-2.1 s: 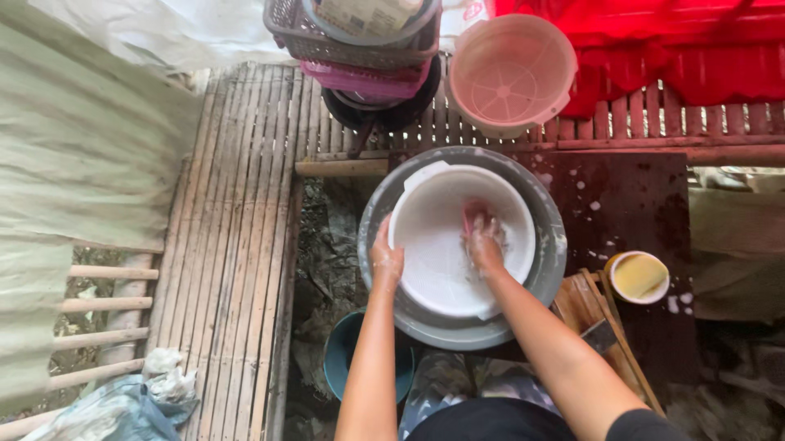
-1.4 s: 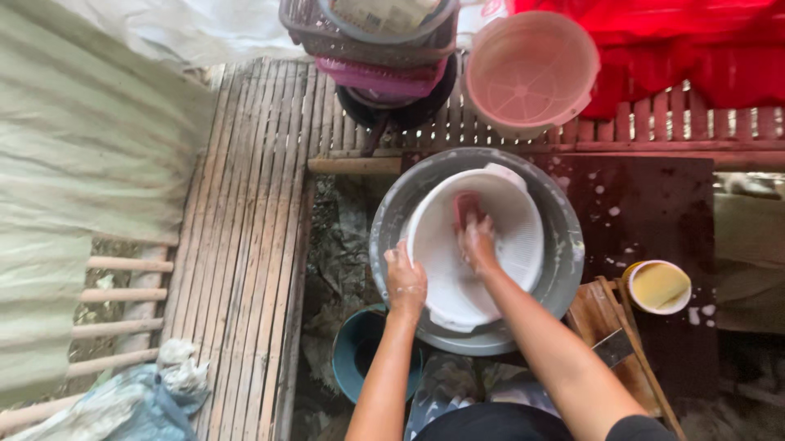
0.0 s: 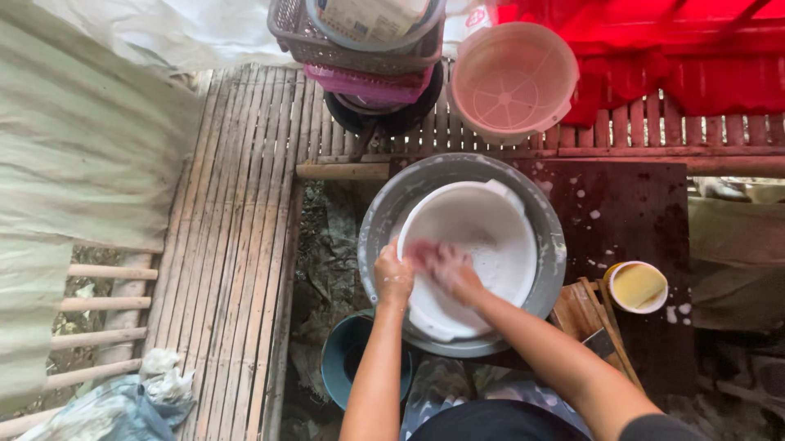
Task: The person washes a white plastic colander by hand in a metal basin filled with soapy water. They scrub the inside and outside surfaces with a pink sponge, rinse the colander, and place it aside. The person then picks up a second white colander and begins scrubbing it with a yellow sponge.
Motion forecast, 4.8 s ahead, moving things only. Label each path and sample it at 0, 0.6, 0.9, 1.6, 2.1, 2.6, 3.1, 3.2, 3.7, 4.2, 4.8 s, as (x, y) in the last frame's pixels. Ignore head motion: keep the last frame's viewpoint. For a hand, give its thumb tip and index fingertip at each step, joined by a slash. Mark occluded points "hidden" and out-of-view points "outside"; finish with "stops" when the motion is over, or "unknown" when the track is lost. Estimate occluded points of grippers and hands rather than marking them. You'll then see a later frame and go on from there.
white plastic colander: (467, 258) (465, 255) (459, 264) (460, 238) (462, 242) (460, 245) (457, 257) (460, 247) (467, 235) (468, 244) (474, 243)
pink scrub brush: (423, 255) (417, 250) (461, 237) (425, 233) (426, 230) (431, 218) (439, 236) (464, 232) (423, 247) (445, 231) (445, 232)
left hand: (403, 256)/(402, 236) (405, 250)/(404, 243) (396, 256)/(396, 238) (405, 267)/(386, 250) (412, 257)/(404, 237) (406, 255)/(398, 233) (394, 238)/(384, 214) (395, 224)/(377, 204) (422, 285)/(412, 270) (434, 293)/(422, 274) (431, 282)/(425, 271)
right hand: (433, 276)/(429, 252) (426, 247)/(428, 244) (458, 253)/(462, 227) (429, 235)/(436, 223) (439, 225)/(439, 216) (432, 223)/(436, 210) (438, 242)/(441, 232) (457, 232)/(469, 215) (429, 263)/(434, 235) (444, 244)/(448, 224) (443, 241)/(441, 221)

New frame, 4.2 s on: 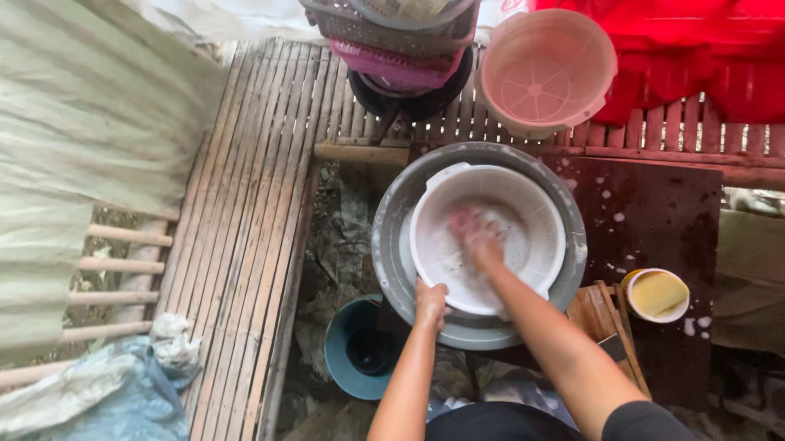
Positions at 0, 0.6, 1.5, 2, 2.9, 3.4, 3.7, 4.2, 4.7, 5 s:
white plastic colander: (487, 239) (492, 237) (487, 231) (479, 231) (476, 221) (486, 210) (501, 207) (510, 219) (506, 220) (504, 218)
pink scrub brush: (464, 223) (464, 224) (445, 213) (466, 221) (442, 238) (450, 207) (441, 211) (476, 175) (443, 242) (428, 250)
left hand: (447, 285)/(436, 264) (445, 274)/(439, 262) (426, 262)/(421, 220) (423, 261)/(421, 218) (436, 274)/(428, 262) (429, 259)/(410, 227) (432, 260)/(413, 227) (443, 277)/(435, 251) (440, 276)/(438, 254) (432, 272)/(431, 256)
right hand: (461, 236)/(467, 216) (461, 233)/(461, 212) (454, 216)/(450, 208) (460, 226)/(472, 207) (448, 255)/(440, 232) (443, 227)/(449, 201) (447, 236)/(438, 215) (451, 226)/(450, 198) (447, 254)/(449, 226) (437, 270)/(427, 240)

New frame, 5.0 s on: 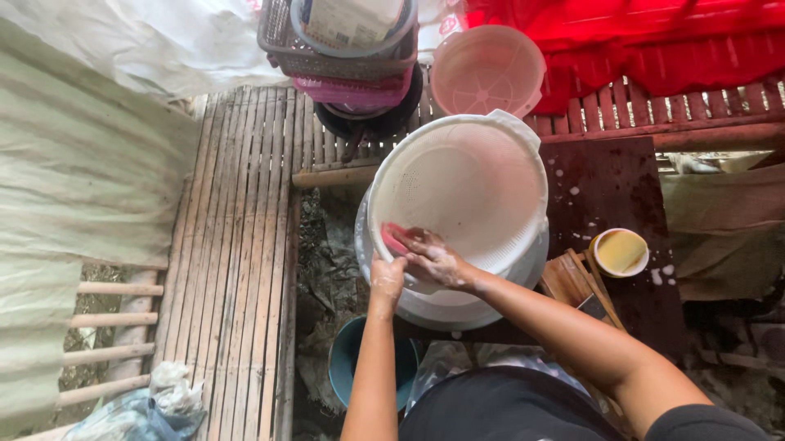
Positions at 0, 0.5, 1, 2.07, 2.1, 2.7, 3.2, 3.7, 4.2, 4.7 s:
white plastic colander: (457, 200) (464, 212) (457, 183) (448, 152) (445, 151) (459, 180) (468, 178) (460, 159) (470, 164) (465, 172)
pink scrub brush: (397, 239) (404, 243) (415, 205) (418, 212) (414, 212) (421, 144) (413, 167) (412, 173) (410, 164) (410, 180)
left hand: (405, 258)/(402, 246) (406, 257)/(396, 233) (409, 250)/(390, 230) (409, 205)/(374, 178) (415, 211)/(376, 185) (394, 233)/(390, 233) (395, 227)/(389, 219) (400, 223)/(393, 215) (409, 229)/(402, 219) (412, 234)/(410, 241)
right hand: (408, 255)/(395, 230) (411, 255)/(399, 229) (420, 233)/(411, 206) (424, 239)/(415, 213) (420, 238)/(412, 212) (433, 178)/(422, 155) (429, 186)/(413, 169) (422, 203)/(409, 181) (415, 196)/(403, 171) (421, 194)/(414, 170)

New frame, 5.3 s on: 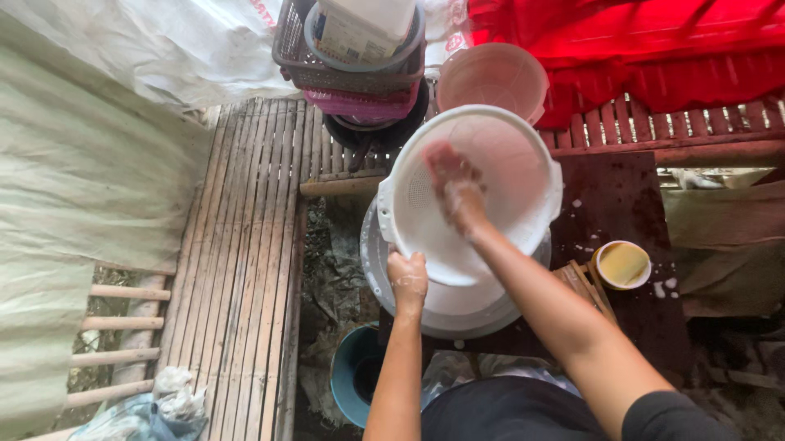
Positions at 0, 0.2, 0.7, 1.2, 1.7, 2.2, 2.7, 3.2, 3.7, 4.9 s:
white plastic colander: (471, 195) (472, 201) (476, 188) (470, 184) (467, 188) (447, 215) (439, 210) (451, 147) (419, 184) (488, 214)
pink scrub brush: (439, 158) (420, 197) (418, 193) (423, 186) (463, 163) (460, 192) (505, 203) (497, 222) (524, 193) (400, 206)
left hand: (419, 254)/(418, 255) (413, 255)/(413, 253) (418, 248)/(411, 240) (416, 248)/(410, 242) (420, 252)/(417, 254) (383, 240)/(373, 211) (378, 212)/(370, 201) (395, 215)/(369, 193) (374, 236)/(350, 226) (409, 247)/(398, 217)
right hand: (434, 196)/(428, 176) (427, 216)/(419, 193) (422, 222)/(419, 191) (430, 214)/(426, 185) (454, 192)/(453, 164) (458, 215)/(468, 180) (484, 220)/(536, 192) (482, 214)/(479, 209) (510, 189)/(506, 187) (409, 223)/(409, 192)

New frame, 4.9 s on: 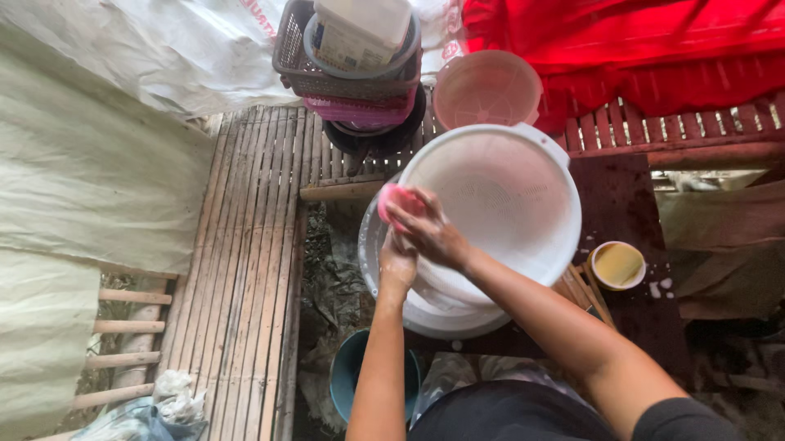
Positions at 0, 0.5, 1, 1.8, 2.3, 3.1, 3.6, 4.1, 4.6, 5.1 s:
white plastic colander: (487, 213) (469, 205) (476, 197) (482, 204) (476, 205) (466, 200) (456, 188) (432, 186) (430, 182) (437, 188)
pink scrub brush: (400, 205) (430, 229) (429, 196) (428, 191) (457, 166) (415, 215) (428, 192) (427, 232) (387, 231) (396, 231)
left hand: (409, 245)/(399, 216) (403, 242)/(387, 213) (416, 250)/(392, 210) (421, 258)/(400, 227) (421, 259)/(403, 233) (413, 257)/(394, 232) (407, 253)/(389, 232) (375, 221)/(358, 189) (382, 223)/(382, 220) (385, 226)/(375, 213)
right hand: (409, 221)/(408, 191) (434, 238)/(423, 219) (428, 217)/(423, 197) (426, 206)/(420, 185) (451, 180)/(457, 161) (419, 243)/(409, 223) (429, 213)/(417, 193) (436, 266)/(426, 232) (403, 269)/(391, 232) (406, 248)/(395, 229)

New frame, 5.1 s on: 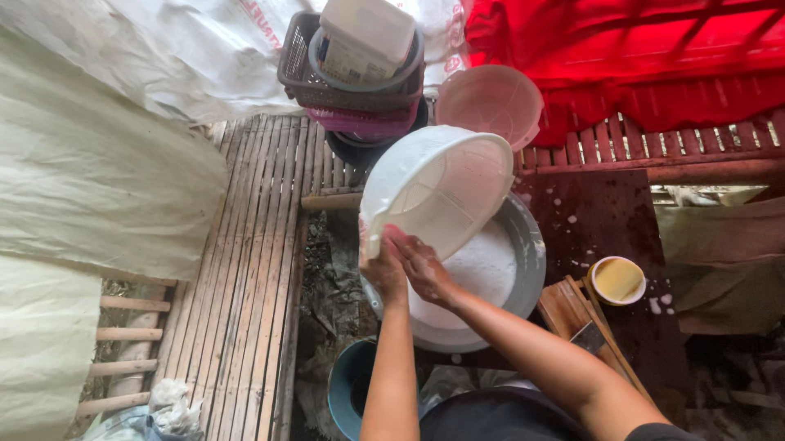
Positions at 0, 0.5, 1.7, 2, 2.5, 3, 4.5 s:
white plastic colander: (435, 196) (446, 206) (434, 204) (430, 218) (435, 231) (442, 234) (421, 260)
pink scrub brush: (395, 238) (419, 239) (441, 227) (418, 215) (407, 165) (516, 197) (435, 213)
left hand: (384, 233)/(374, 220) (384, 211)/(370, 190) (373, 232)/(361, 204) (378, 246)/(369, 206) (386, 258)/(380, 219) (391, 274)/(373, 245) (365, 245)/(366, 252)
right hand: (405, 255)/(394, 236) (423, 279)/(422, 247) (439, 243)/(437, 224) (400, 242)/(399, 219) (405, 190)/(399, 171) (506, 216)/(517, 191) (437, 226)/(439, 204)

